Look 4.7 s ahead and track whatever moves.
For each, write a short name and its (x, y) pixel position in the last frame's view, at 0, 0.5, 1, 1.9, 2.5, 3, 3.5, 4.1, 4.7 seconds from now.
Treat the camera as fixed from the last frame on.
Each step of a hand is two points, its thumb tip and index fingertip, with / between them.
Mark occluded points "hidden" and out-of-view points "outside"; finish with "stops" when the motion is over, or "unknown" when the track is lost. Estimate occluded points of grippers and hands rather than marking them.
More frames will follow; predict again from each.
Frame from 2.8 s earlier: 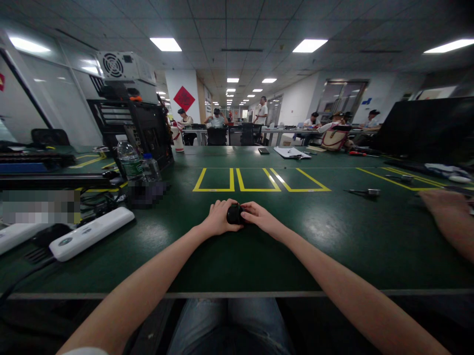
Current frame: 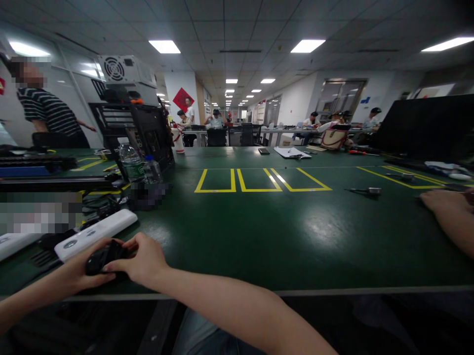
black computer mouse: (104, 256) (145, 240) (234, 212) stops
left hand: (112, 267)/(121, 240) (155, 251)/(155, 231) (241, 225)/(238, 204) stops
right hand: (102, 270)/(123, 247) (144, 246)/(155, 231) (242, 214)/(238, 206) (240, 219)/(240, 209) (242, 216)/(239, 209) stops

